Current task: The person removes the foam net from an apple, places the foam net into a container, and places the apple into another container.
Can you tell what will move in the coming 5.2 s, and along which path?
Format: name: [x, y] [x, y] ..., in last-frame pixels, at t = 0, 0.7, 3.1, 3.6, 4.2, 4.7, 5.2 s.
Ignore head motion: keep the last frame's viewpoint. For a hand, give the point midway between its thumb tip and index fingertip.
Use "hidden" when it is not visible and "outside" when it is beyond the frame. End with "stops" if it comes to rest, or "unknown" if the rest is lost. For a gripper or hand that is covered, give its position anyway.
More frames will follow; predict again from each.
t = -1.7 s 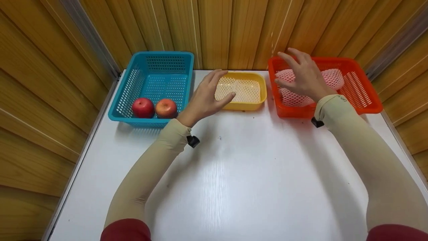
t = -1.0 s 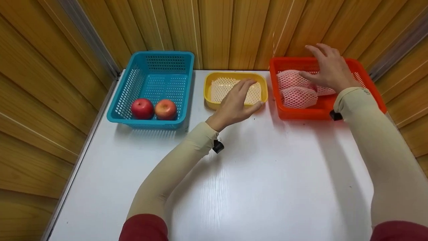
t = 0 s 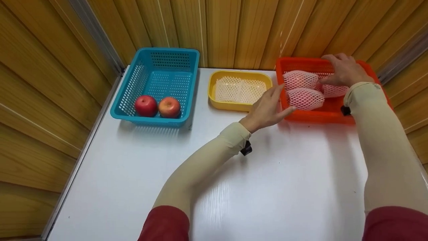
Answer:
red apple: [334, 86] [334, 86] hidden hidden [335, 83] [336, 81] [340, 80]

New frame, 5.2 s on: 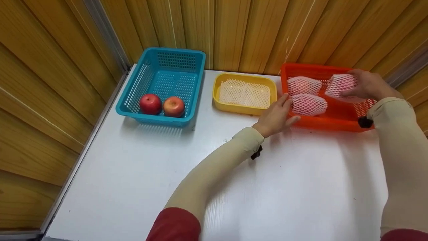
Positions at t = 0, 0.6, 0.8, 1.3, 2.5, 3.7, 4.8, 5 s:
red apple: [345, 86] [347, 89] [346, 88] [344, 89] [338, 92] [319, 98] [282, 110] [274, 114]
white foam net: [342, 87] [344, 89] [343, 89] [341, 90] [335, 92] [314, 99] [278, 111] [270, 114]
left hand: [300, 111] [297, 109] [295, 108] [285, 105] [257, 105] [242, 106] [234, 110] [232, 114]
right hand: [348, 84] [348, 86] [347, 86] [344, 87] [337, 93] [315, 99] [280, 113] [273, 116]

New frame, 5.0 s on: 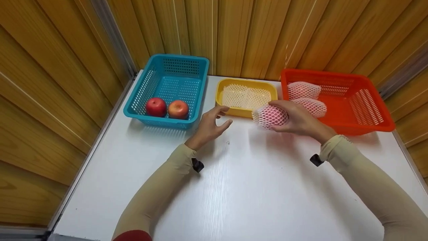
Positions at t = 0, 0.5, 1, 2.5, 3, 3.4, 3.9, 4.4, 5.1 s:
red apple: [274, 116] [261, 123] [254, 127] [253, 130] [253, 130] [253, 130] [250, 130] [244, 130] [237, 130]
white foam net: [270, 117] [258, 124] [251, 129] [253, 131] [255, 130] [257, 130] [256, 130] [257, 132] [257, 127]
left hand: [234, 116] [232, 124] [233, 129] [246, 130] [252, 132] [257, 132] [253, 133] [249, 133] [244, 132]
right hand: [273, 119] [260, 125] [253, 129] [259, 131] [261, 132] [262, 132] [262, 132] [264, 131] [265, 124]

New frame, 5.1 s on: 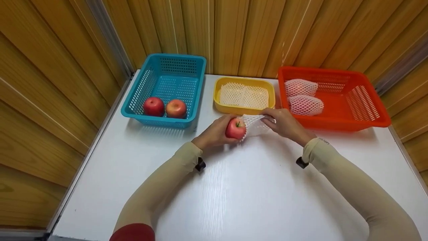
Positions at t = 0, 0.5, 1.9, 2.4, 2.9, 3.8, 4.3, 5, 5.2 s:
white foam net: [255, 125] [253, 124] [256, 83] [259, 85] [255, 90] stops
right hand: [263, 122] [263, 125] [265, 85] [266, 85] [262, 90] [263, 101] [265, 97] [257, 94] [252, 96]

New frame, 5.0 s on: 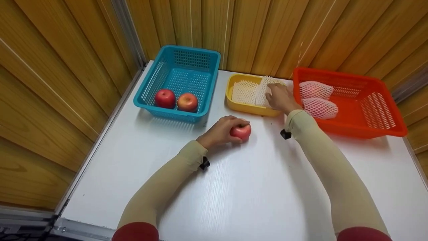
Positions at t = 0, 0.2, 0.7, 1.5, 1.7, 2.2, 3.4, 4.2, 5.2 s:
red apple: [241, 131] [241, 132] [241, 131] [237, 119] [232, 112] [218, 102] [189, 79] [178, 74] [179, 75]
left hand: [249, 133] [249, 134] [250, 135] [246, 125] [240, 118] [227, 108] [198, 83] [185, 77] [186, 77]
right hand: [270, 93] [265, 95] [264, 98] [264, 99] [262, 101] [257, 102] [229, 110] [211, 122] [208, 127]

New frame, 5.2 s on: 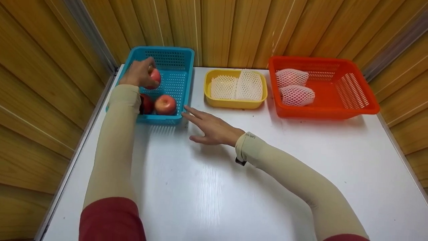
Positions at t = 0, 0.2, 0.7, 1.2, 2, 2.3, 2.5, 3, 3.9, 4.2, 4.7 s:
red apple: [152, 78] [154, 77] [153, 82] [154, 87] [153, 91] [153, 91] [153, 93] [153, 93] [153, 93] [153, 93] hidden
left hand: [160, 78] [161, 78] [161, 82] [162, 89] [162, 90] [161, 91] [161, 90] [160, 76] [164, 63] [170, 66] [178, 70]
right hand: [189, 128] [189, 128] [189, 128] [189, 128] [189, 128] [189, 128] [190, 128] [190, 130] [206, 121] [218, 114] [238, 101]

